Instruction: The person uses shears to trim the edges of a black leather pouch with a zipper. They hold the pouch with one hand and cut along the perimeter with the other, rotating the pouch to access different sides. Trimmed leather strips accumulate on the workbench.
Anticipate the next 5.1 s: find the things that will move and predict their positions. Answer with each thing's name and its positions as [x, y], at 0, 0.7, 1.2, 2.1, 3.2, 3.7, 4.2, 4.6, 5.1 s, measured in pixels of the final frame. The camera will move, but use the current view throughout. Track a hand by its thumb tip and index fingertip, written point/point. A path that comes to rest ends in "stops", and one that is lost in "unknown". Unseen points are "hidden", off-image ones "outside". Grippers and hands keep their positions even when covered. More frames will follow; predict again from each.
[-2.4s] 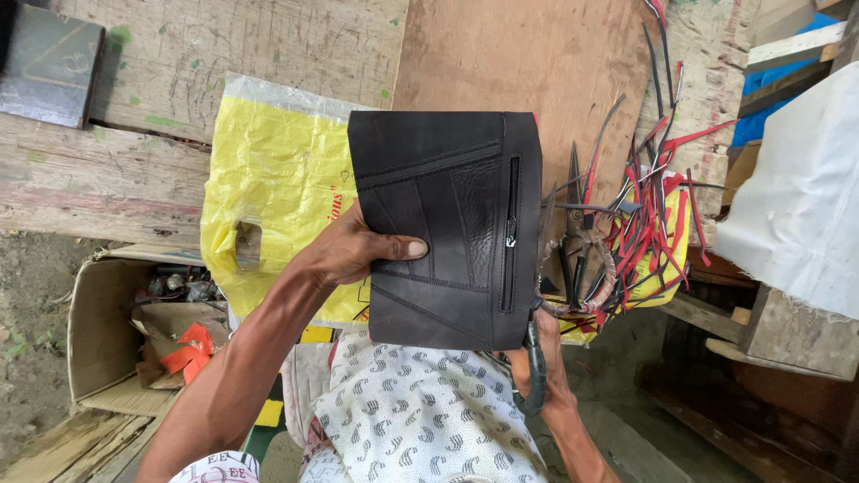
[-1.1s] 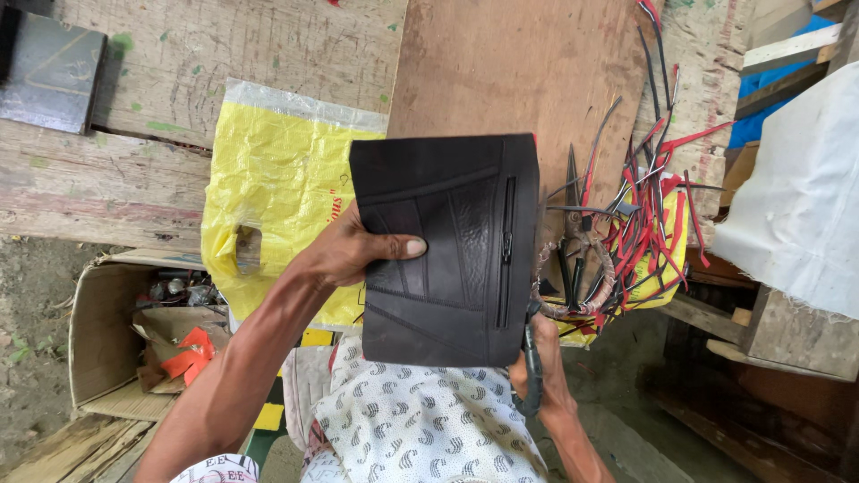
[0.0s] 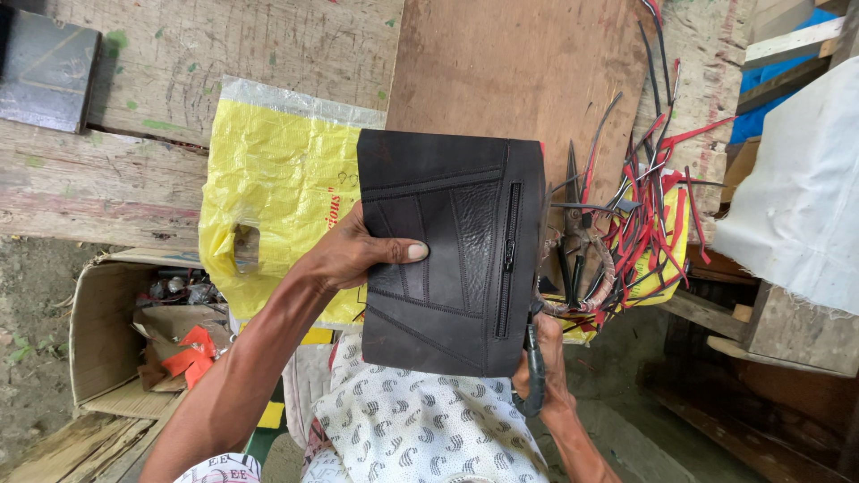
black leather zipper pouch: [450, 251] [448, 254] [453, 267] [450, 268] [455, 279] [452, 280] [446, 283] [443, 281] [448, 290]
left hand: [420, 250]/[423, 200] [416, 244]/[418, 203] [424, 262]/[433, 215] [418, 259]/[428, 217] [422, 273]/[429, 223] [420, 270]/[426, 222] [418, 273]/[428, 220] [411, 270]/[421, 221] [417, 279]/[428, 229]
right hand: [516, 330]/[509, 327] [513, 334]/[520, 350] [509, 325]/[511, 316] [522, 323]/[523, 344] [522, 317]/[521, 328] [523, 320]/[524, 340] [516, 326]/[519, 344] [514, 319]/[515, 339] [525, 323]/[523, 335]

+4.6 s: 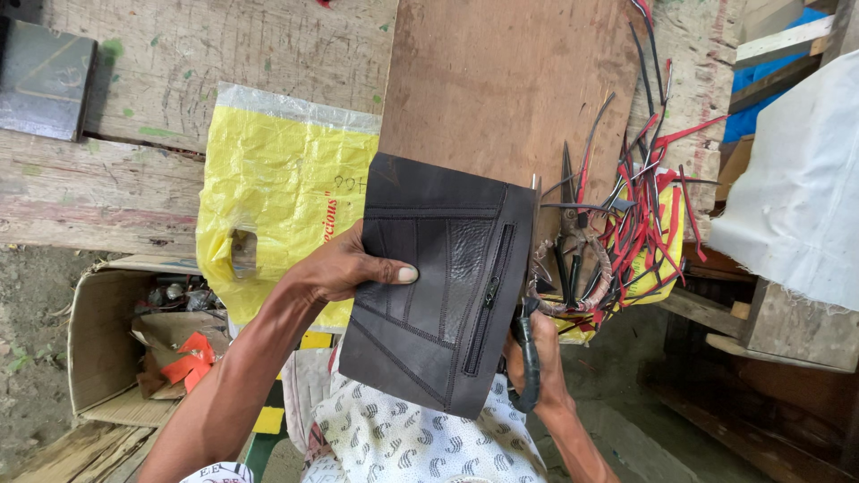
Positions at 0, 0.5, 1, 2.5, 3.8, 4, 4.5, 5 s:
black leather zipper pouch: [439, 283] [444, 291] [448, 285] [470, 128] [401, 103] stops
black-handled shears: [526, 299] [532, 296] [551, 294] [559, 291] [476, 189] [458, 228] stops
shears with cloth-wrapped handles: [568, 231] [568, 231] [568, 231] [568, 231] [568, 231] [554, 211] [571, 236] [633, 264]
left hand: [406, 273]/[416, 223] [412, 281]/[423, 231] [419, 267]/[432, 216] [389, 151]/[358, 97] [397, 197]/[398, 190] [403, 194]/[409, 194] [405, 198]/[408, 201] [404, 196]/[411, 193]
right hand: [510, 320]/[512, 340] [521, 324]/[520, 336] [522, 320]/[515, 327] [512, 304]/[530, 333] [493, 248]/[516, 219] [530, 216]/[542, 210] [579, 275]/[598, 259] [648, 283]/[641, 257]

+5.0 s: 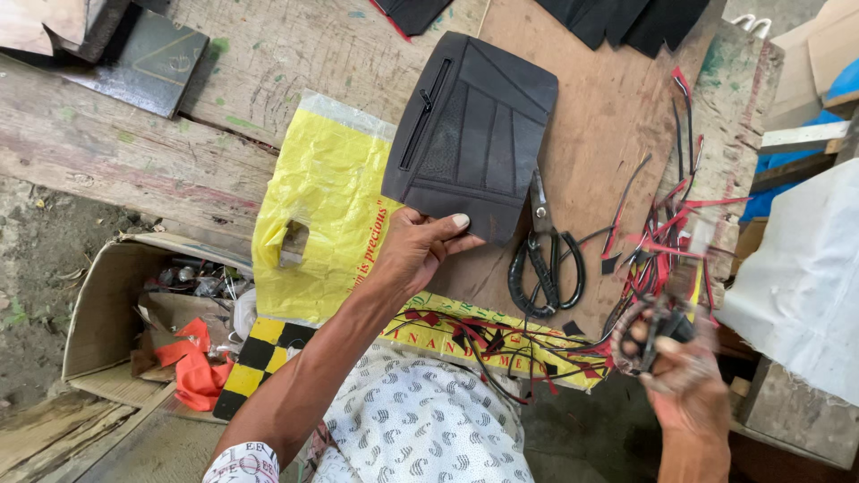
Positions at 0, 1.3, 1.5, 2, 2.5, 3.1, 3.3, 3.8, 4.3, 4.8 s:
black leather zipper pouch: [471, 136] [490, 146] [492, 156] [492, 156] [492, 155] [494, 154] [493, 154] [496, 159] stops
shears with cloth-wrapped handles: [667, 309] [520, 341] [523, 328] [523, 320] [520, 319] [520, 316] [521, 316] [525, 318] stops
left hand: [460, 217]/[465, 215] [501, 224]/[500, 205] [506, 232]/[495, 201] [506, 231]/[494, 200] [505, 233]/[488, 200] [508, 231]/[492, 200] [508, 231]/[494, 202] [516, 230]/[510, 218] stops
right hand: [666, 334]/[660, 309] [494, 360]/[482, 357] [493, 341]/[486, 342] [491, 330]/[490, 339] [489, 330]/[488, 342] [486, 331]/[490, 337] [481, 335]/[489, 341] [493, 332]/[489, 340] [502, 335]/[496, 337] [505, 340]/[499, 343]

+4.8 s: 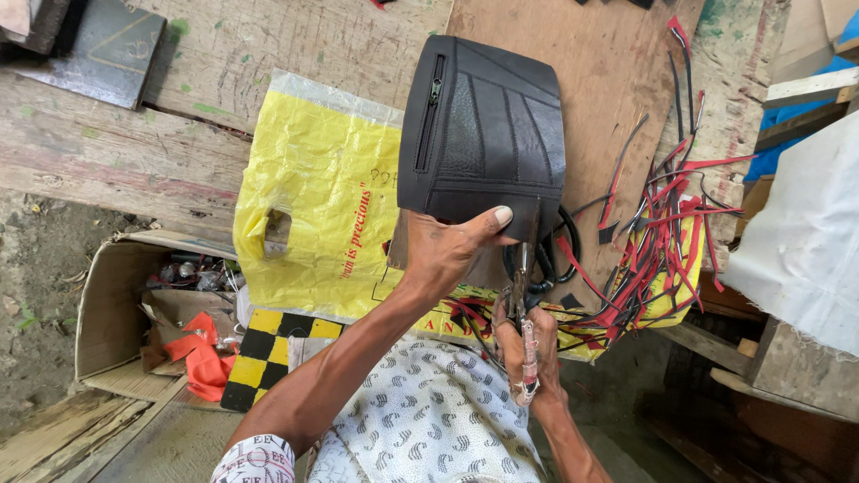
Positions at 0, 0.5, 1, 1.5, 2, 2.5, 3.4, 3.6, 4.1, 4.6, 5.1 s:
black leather zipper pouch: [483, 136] [486, 134] [488, 132] [493, 134] [485, 114] [482, 114] [484, 110] [485, 111] [475, 109] [474, 113] [477, 116]
shears with cloth-wrapped handles: [519, 297] [520, 299] [517, 299] [513, 295] [506, 298] [507, 301] [508, 297] [510, 297] [498, 300] [494, 299] [503, 305]
left hand: [504, 210]/[496, 189] [502, 211]/[495, 182] [497, 213]/[488, 177] [494, 207]/[486, 155] [488, 193]/[476, 153] [485, 191]/[480, 162] [489, 193]/[477, 155] [487, 193]/[475, 155] [495, 363]/[463, 279] [519, 388]/[499, 322] [459, 247]/[459, 227]
right hand: [500, 319]/[495, 322] [502, 318]/[498, 326] [498, 319]/[500, 336] [493, 316]/[494, 334] [485, 320]/[486, 335] [490, 327]/[486, 335] [485, 316]/[493, 345] [489, 318]/[494, 322] [479, 322]/[480, 330] [480, 314]/[491, 338] [478, 322]/[486, 354]

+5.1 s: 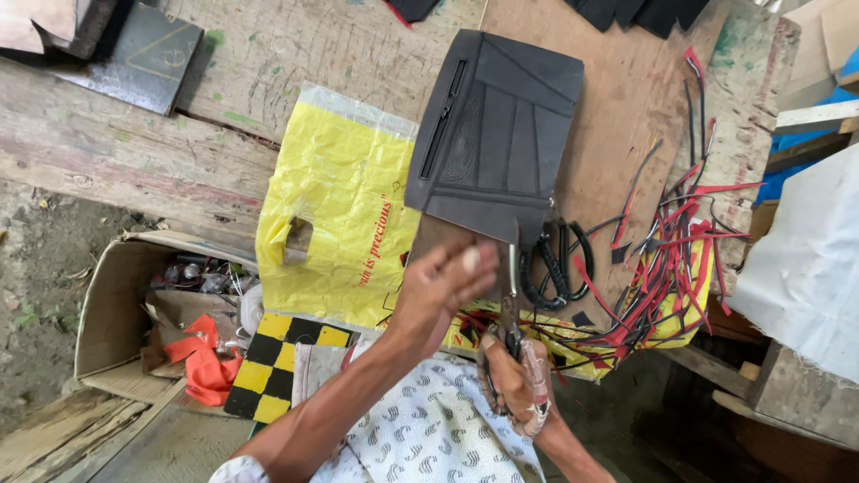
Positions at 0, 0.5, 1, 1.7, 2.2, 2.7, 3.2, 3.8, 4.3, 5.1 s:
black leather zipper pouch: [495, 136] [507, 140] [532, 153] [538, 167] [537, 167] [538, 171] [521, 163] [525, 165] [517, 161] [515, 170]
shears with cloth-wrapped handles: [511, 322] [556, 309] [543, 325] [486, 309] [486, 310] [487, 312] [491, 309] [489, 311] [494, 309] [493, 318]
left hand: [473, 263]/[473, 243] [447, 183]/[456, 182] [461, 215]/[463, 169] [472, 236]/[466, 182] [471, 237]/[465, 183] [474, 240]/[470, 208] [477, 249]/[458, 244] [476, 251]/[459, 245] [481, 250]/[461, 251] [482, 261]/[464, 267]
right hand: [486, 338]/[493, 370] [529, 321]/[529, 342] [513, 343]/[516, 358] [469, 328]/[467, 331] [469, 330]/[467, 337] [475, 338]/[471, 344] [475, 327]/[474, 336] [480, 335]/[472, 344] [482, 327]/[476, 334] [483, 344]/[477, 353]

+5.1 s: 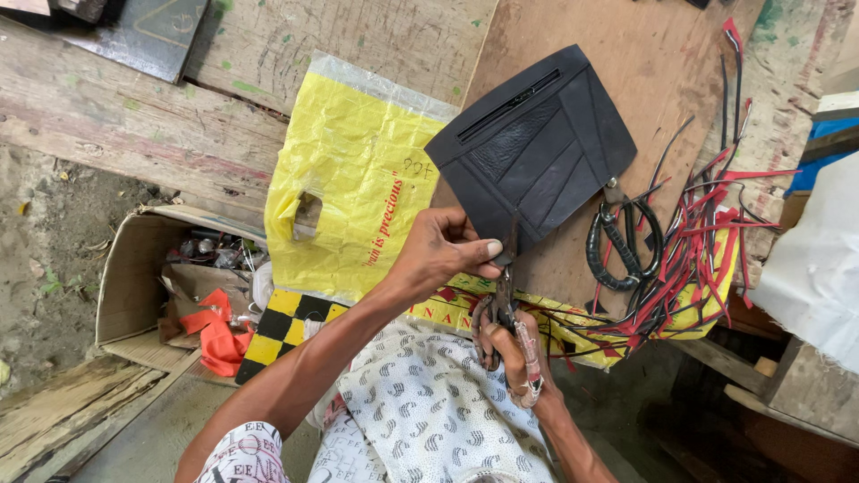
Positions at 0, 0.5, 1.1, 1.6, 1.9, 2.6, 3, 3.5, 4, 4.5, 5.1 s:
black leather zipper pouch: [532, 148] [534, 149] [536, 150] [543, 139] [543, 138] [544, 142] [528, 118] [525, 97] [431, 98] [503, 147] [464, 95]
shears with cloth-wrapped handles: [503, 301] [506, 301] [508, 301] [513, 314] [513, 314] [505, 321] [511, 329] [540, 302] [549, 296] [600, 220] [540, 289]
left hand: [494, 242]/[475, 248] [500, 250]/[481, 256] [504, 252]/[487, 253] [507, 236]/[497, 239] [507, 235]/[495, 236] [507, 237]/[496, 240] [463, 178]/[469, 182] [447, 151]/[443, 156] [371, 120]/[364, 101] [461, 174]/[462, 157] [492, 142]/[494, 122]
right hand: [492, 326]/[486, 336] [492, 326]/[485, 334] [494, 330]/[488, 340] [497, 338]/[492, 352] [496, 337]/[491, 349] [480, 331]/[474, 358] [489, 344]/[494, 368] [513, 314]/[516, 343] [524, 307]/[520, 338] [548, 235]/[552, 243] [512, 303]/[505, 319]

